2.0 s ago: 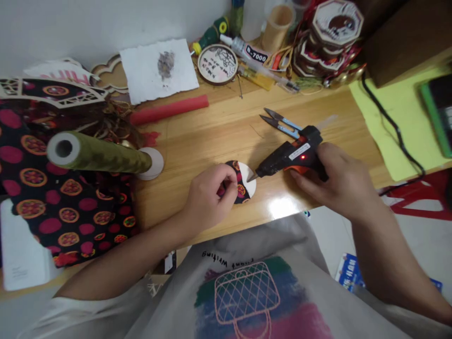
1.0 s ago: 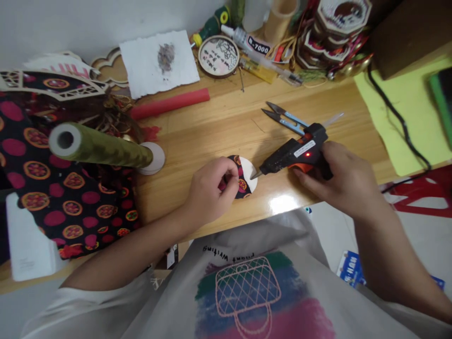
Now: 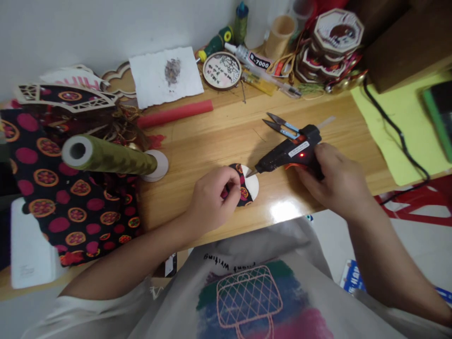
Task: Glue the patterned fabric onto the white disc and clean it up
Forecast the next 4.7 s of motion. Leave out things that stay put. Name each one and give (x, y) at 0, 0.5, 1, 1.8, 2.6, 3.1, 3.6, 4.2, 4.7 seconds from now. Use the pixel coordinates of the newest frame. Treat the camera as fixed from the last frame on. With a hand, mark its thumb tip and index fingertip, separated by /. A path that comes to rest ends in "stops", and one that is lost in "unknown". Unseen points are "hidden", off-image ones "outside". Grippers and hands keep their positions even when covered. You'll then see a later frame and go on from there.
black hot glue gun: (299, 152) (299, 151) (296, 141) (296, 141) (296, 139) (295, 142) (332, 148) (340, 156) (358, 147)
left hand: (234, 185)/(238, 188) (233, 186)/(239, 187) (234, 186)/(238, 188) (234, 185)/(238, 188) (235, 185)/(238, 188) (234, 185)/(238, 188) (240, 188)/(241, 187) (256, 225)/(246, 187) (258, 224)/(250, 187)
right hand: (296, 168)/(308, 167) (294, 167)/(309, 168) (292, 160)/(302, 159) (290, 159)/(305, 157) (295, 157)/(310, 156) (291, 159)/(301, 158) (317, 170)/(331, 155) (326, 173)/(339, 161) (338, 165)/(358, 153)

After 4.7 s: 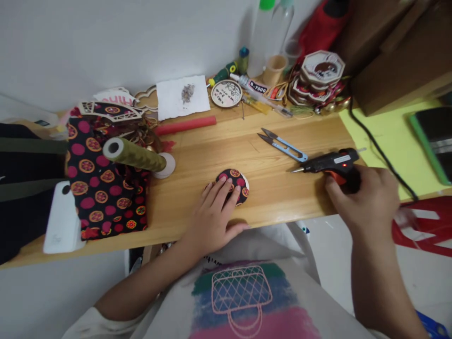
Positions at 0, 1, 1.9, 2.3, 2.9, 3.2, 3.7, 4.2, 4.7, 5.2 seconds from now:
left hand: (246, 225)/(241, 191) (239, 225)/(239, 194) (235, 224)/(236, 191) (240, 225)/(236, 190) (241, 226)/(234, 192) (241, 226)/(234, 191) (241, 217)/(236, 193) (241, 204)/(238, 172) (219, 173)/(214, 169) (219, 175)/(212, 171)
right hand: (325, 179)/(344, 169) (243, 223)/(242, 197) (230, 210)/(238, 186) (228, 204)/(235, 179) (227, 201)/(235, 175) (226, 199)/(237, 173) (240, 189)/(250, 170) (248, 193)/(250, 177) stops

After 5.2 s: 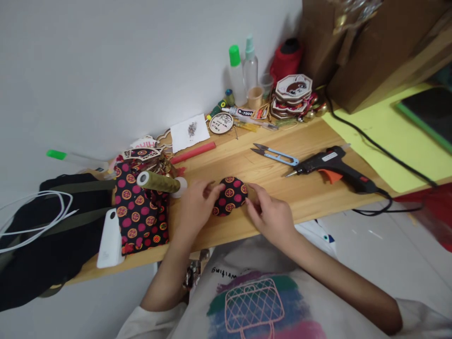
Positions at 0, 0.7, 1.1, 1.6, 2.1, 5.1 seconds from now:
white disc with patterned fabric: (230, 195) (233, 196) (235, 198) (250, 222) (260, 234) (260, 238)
left hand: (221, 188)/(216, 185) (231, 189)/(225, 185) (233, 197)/(232, 191) (240, 226)/(248, 228) (250, 239)/(257, 240) (261, 242)/(253, 238)
right hand: (248, 200)/(247, 186) (244, 201)/(248, 180) (250, 208)/(260, 185) (260, 227)/(259, 221) (276, 246)/(272, 249) (273, 223)/(263, 216)

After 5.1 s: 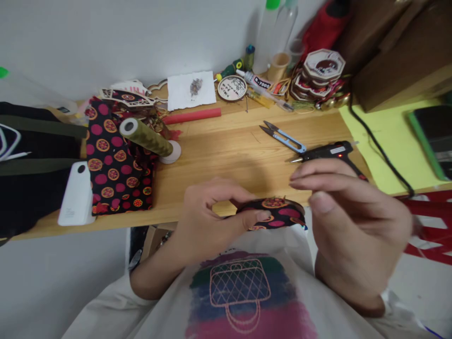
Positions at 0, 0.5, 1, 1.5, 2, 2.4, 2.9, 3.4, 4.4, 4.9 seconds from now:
white disc with patterned fabric: (272, 213) (263, 209) (239, 185) (247, 180) (250, 200) (253, 203) (251, 205) (252, 190) (191, 198) (204, 200)
left hand: (271, 217)/(263, 212) (269, 214)/(263, 213) (231, 179)/(224, 176) (237, 190)/(215, 187) (243, 205)/(226, 196) (234, 193)/(224, 199) (236, 197)/(230, 198) (235, 190)/(224, 192) (182, 188)/(183, 184) (202, 191)/(201, 184)
right hand: (294, 198)/(291, 187) (272, 204)/(273, 200) (327, 164)/(339, 168) (266, 185)/(289, 160) (280, 203)/(285, 185) unknown

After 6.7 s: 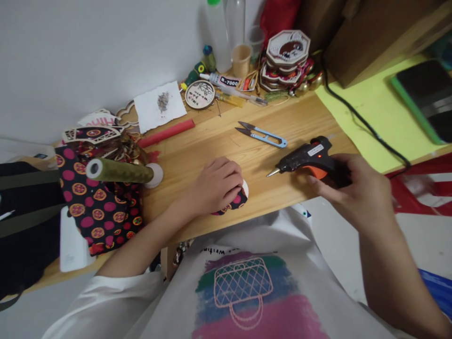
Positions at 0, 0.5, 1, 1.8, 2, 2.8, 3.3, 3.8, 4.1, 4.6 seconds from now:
black hot glue gun: (314, 155) (303, 163) (286, 166) (285, 167) (287, 172) (287, 166) (284, 158) (290, 163) (285, 159) (282, 160)
left hand: (239, 186)/(239, 188) (230, 194)/(231, 195) (227, 194)/(232, 193) (229, 193)/(230, 195) stops
right hand: (306, 175)/(324, 162) (287, 182)/(308, 174) (277, 184)/(296, 175) (282, 185)/(300, 180) (284, 186)/(298, 182) (286, 181)/(297, 176) (286, 176)/(295, 170) (289, 177)/(302, 172) (285, 177)/(298, 170) (283, 173)/(291, 169)

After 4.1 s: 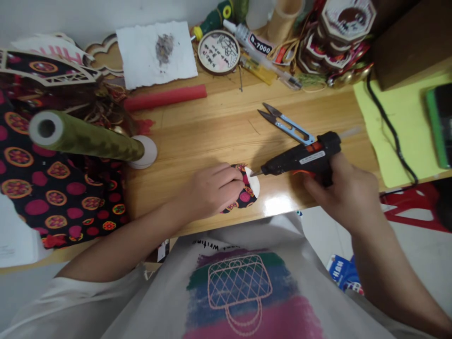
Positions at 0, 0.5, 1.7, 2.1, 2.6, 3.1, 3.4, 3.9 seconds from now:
right hand: (305, 178)/(321, 174) (304, 175)/(313, 171) (304, 170)/(309, 162) (304, 172)/(310, 162) (303, 171)/(313, 163) stops

